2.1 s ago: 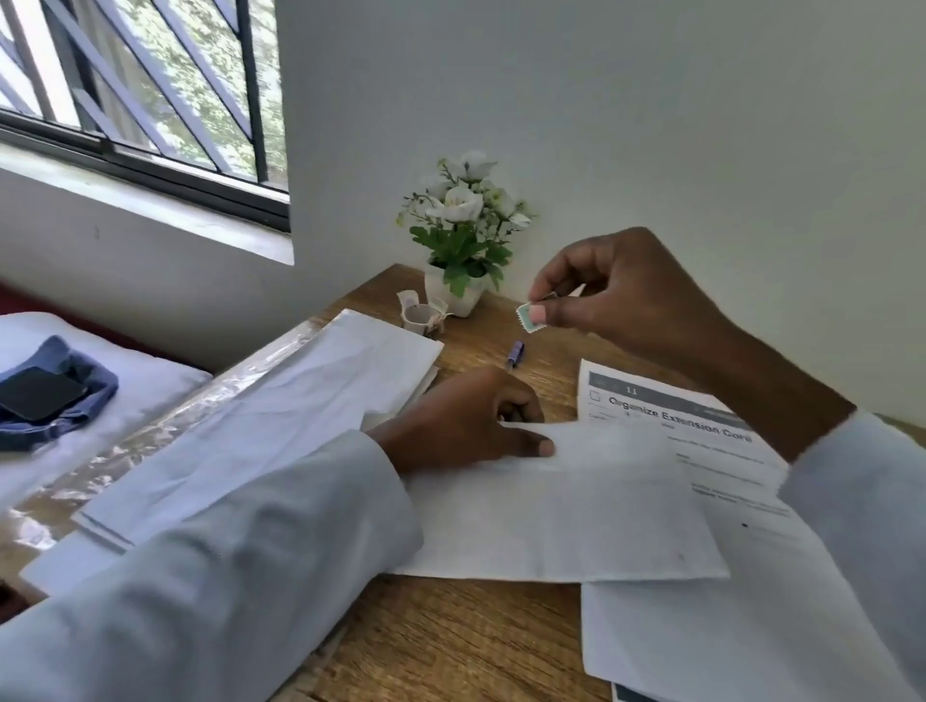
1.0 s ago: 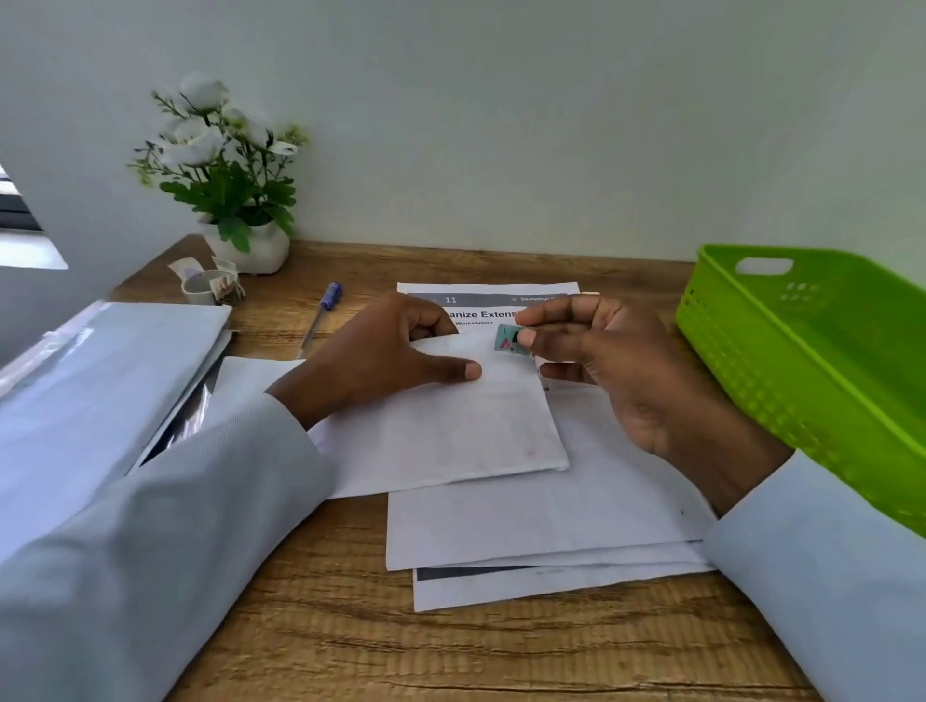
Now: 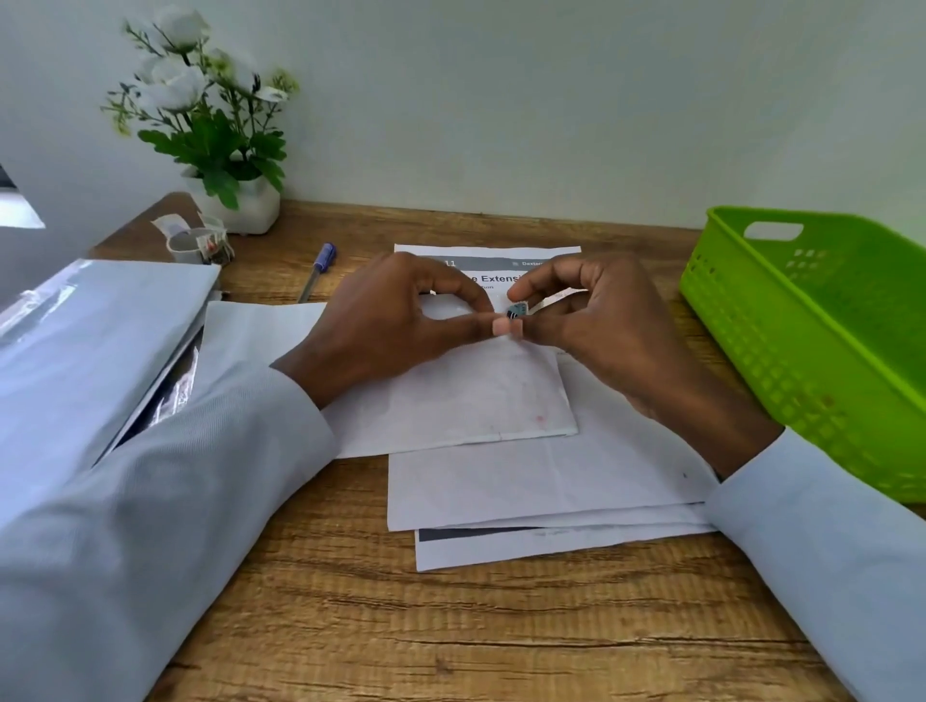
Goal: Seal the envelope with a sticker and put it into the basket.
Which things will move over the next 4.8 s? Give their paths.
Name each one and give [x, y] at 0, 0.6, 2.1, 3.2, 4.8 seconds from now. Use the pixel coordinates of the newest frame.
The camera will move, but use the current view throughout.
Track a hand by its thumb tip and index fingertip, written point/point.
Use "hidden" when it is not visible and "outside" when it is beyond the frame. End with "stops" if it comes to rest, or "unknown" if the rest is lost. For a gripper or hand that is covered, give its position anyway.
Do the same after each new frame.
white envelope: [388, 379] [380, 376] [384, 383] [812, 209] hidden
small teal sticker: [517, 311] [506, 313] [512, 312] outside hidden
left hand: [512, 313]/[497, 308] [495, 308]/[488, 300] [505, 308]/[493, 307] [559, 177]/[543, 165] [882, 276]/[853, 277]
right hand: [505, 325]/[510, 296] [518, 308]/[523, 285] [515, 297]/[514, 293] outside unknown

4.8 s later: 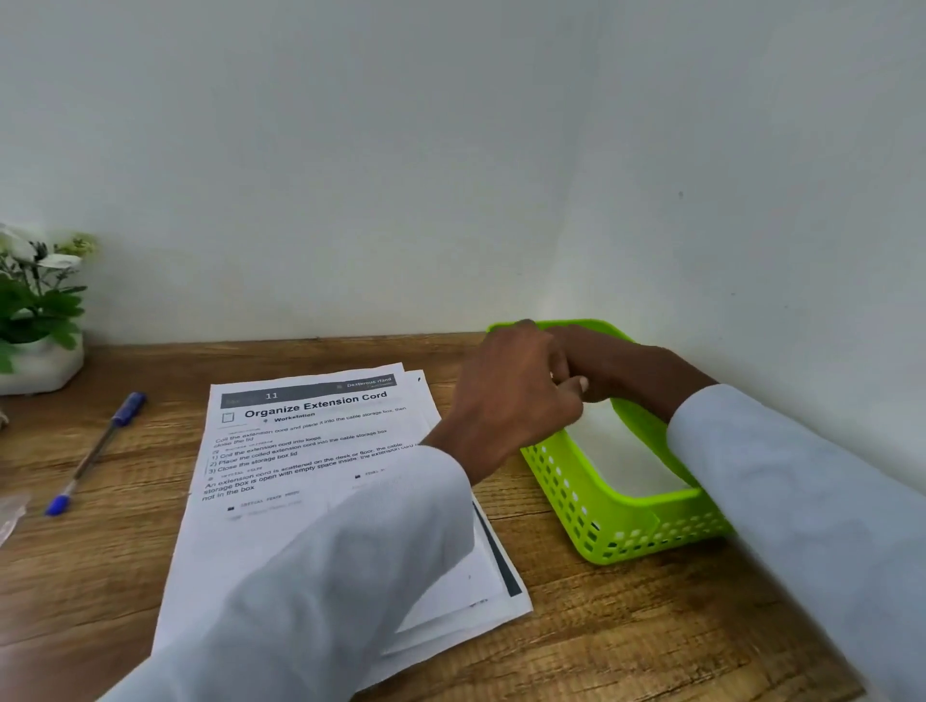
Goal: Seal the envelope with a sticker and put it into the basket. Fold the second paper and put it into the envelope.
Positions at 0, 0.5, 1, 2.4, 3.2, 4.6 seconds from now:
printed paper sheet: [311, 485] [311, 485] [307, 517] [238, 466] [208, 482] [226, 435]
left hand: [582, 379]/[566, 380] [327, 379]/[302, 360] [235, 472]/[216, 444] [172, 435]/[185, 398] [75, 403]/[166, 384] [179, 399]/[177, 400]

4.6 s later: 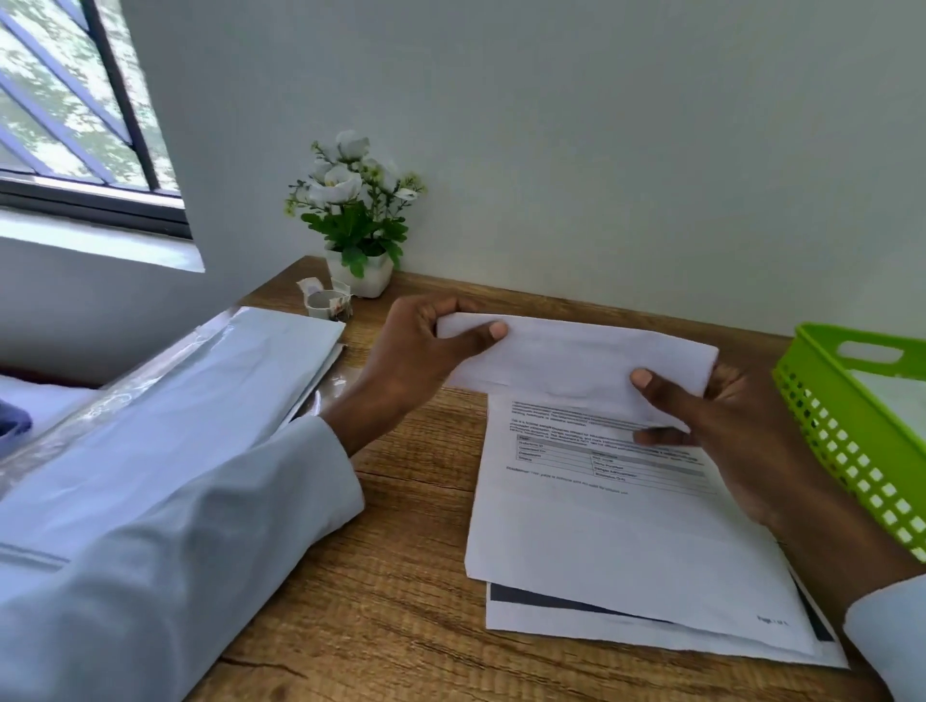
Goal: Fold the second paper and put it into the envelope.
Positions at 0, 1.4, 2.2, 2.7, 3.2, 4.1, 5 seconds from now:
printed paper sheet: [576, 365] [567, 392] [654, 343] [672, 352] [735, 344] [724, 347] [709, 352]
white envelope: [188, 420] [207, 454] [451, 402] [480, 450] [483, 449] [483, 461] [479, 468]
left hand: [501, 324]/[500, 325] [317, 373]/[249, 290] [518, 339]/[538, 324] [578, 408]/[588, 398] [569, 374]/[578, 370] [566, 404]/[581, 403] [555, 398]/[569, 394]
right hand: [648, 374]/[635, 354] [624, 385]/[625, 374] [698, 342]/[727, 328] [625, 362]/[631, 348] [673, 342]/[685, 329] [695, 359]/[698, 358] [694, 363]/[700, 364]

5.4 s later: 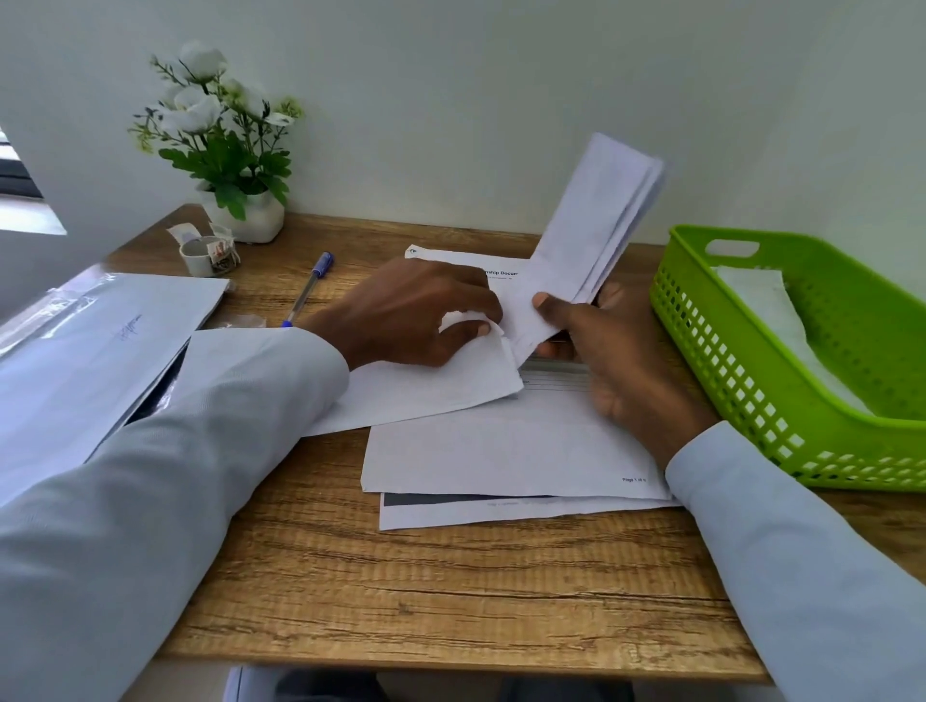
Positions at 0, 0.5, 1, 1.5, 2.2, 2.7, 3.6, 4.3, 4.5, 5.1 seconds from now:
printed paper sheet: [572, 261] [573, 280] [548, 294] [530, 290] hidden hidden hidden hidden hidden hidden
white envelope: [354, 379] [364, 381] [368, 373] [371, 367] [368, 361] [382, 349] [432, 295] [483, 284] [482, 299] [481, 272]
left hand: [489, 323]/[506, 317] [492, 302]/[502, 295] [488, 291]/[501, 290] [484, 273]/[501, 269] [488, 273]/[504, 265] [499, 268]/[508, 262] [498, 115]/[502, 38] [445, 0]/outside [456, 41]/[462, 3] outside/[456, 19]
right hand: [538, 295]/[550, 283] [556, 259]/[560, 264] [563, 266]/[569, 263] [538, 297]/[556, 274] [506, 318]/[490, 315] [511, 278]/[493, 297] [570, 154]/[594, 108] [550, 66]/[565, 18] [548, 75]/[561, 34] [551, 41]/[555, 30]

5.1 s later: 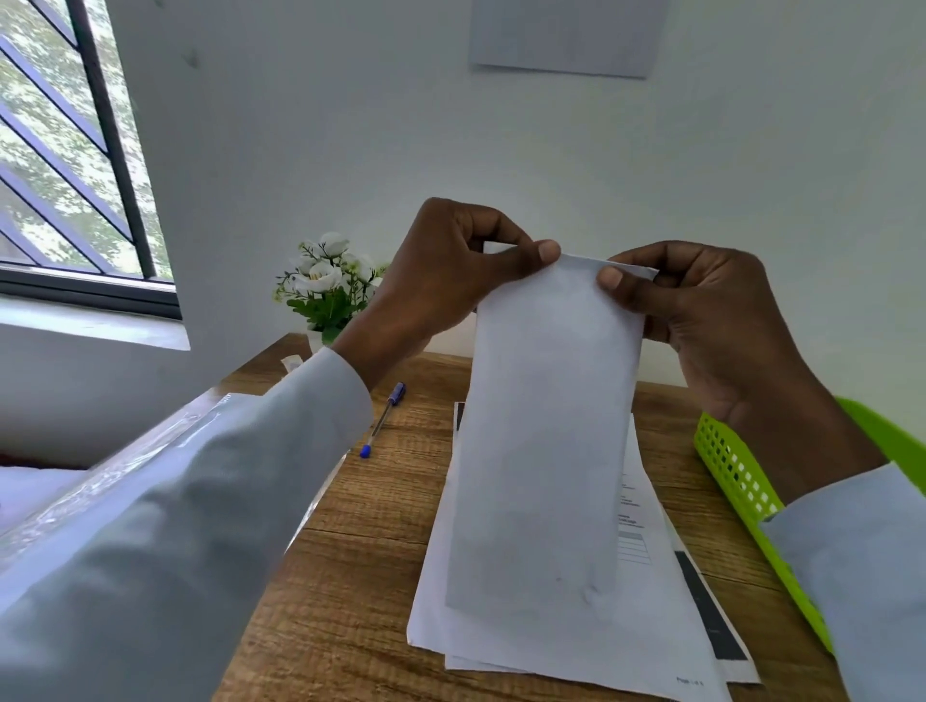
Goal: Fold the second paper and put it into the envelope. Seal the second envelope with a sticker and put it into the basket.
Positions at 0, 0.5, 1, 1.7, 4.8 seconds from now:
white envelope: [547, 431] [439, 459] [478, 437] [507, 454] [382, 520]
left hand: [556, 244]/[536, 262] [518, 282]/[503, 297] [483, 400]/[485, 391] [440, 343]/[393, 313] [408, 468]/[417, 459]
right hand: [603, 276]/[606, 268] [550, 339]/[549, 350] [585, 378]/[584, 379] [538, 423]/[524, 415] [308, 394]/[302, 385]

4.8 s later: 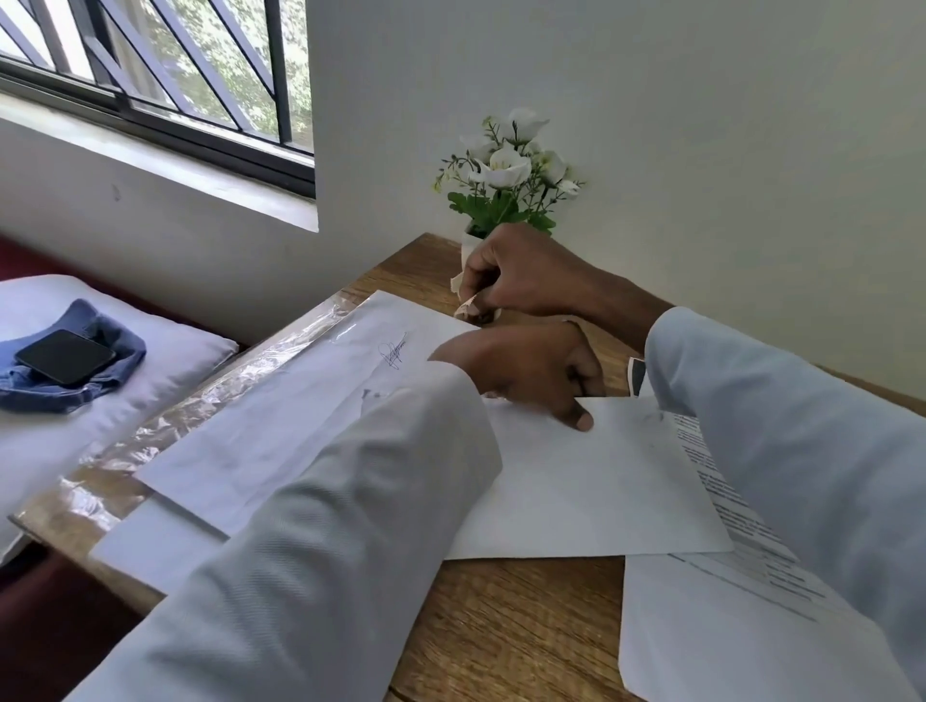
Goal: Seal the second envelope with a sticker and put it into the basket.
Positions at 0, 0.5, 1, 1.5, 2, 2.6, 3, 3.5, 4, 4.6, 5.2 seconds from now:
white envelope: [543, 478] [532, 469] [621, 474] [633, 474] [645, 484] [648, 480] [645, 482] [633, 480] [643, 483] [644, 484] [650, 489]
pale sticker with purple dot: [470, 305] [656, 262] [835, 451] [826, 449] [813, 438] [820, 441] [829, 445] [820, 441] [845, 452] [828, 446] [823, 443]
left hand: [587, 429]/[594, 418] [601, 411]/[624, 397] [757, 429]/[748, 412] [785, 435]/[783, 410] [822, 398]/[784, 437] [818, 449]/[806, 428] [823, 443]/[809, 430] [806, 421]/[797, 427] [794, 435]/[819, 421] [810, 442]/[818, 390] [826, 442]/[817, 408]
right hand: [470, 311]/[464, 298] [666, 266]/[657, 262] [888, 458]/[842, 442] [847, 444]/[832, 439] [846, 442]/[829, 442] [851, 438]/[847, 445] [859, 438]/[861, 445] [855, 438]/[843, 445] [859, 451]/[855, 448] [838, 443]/[849, 441] [833, 448]/[835, 431]

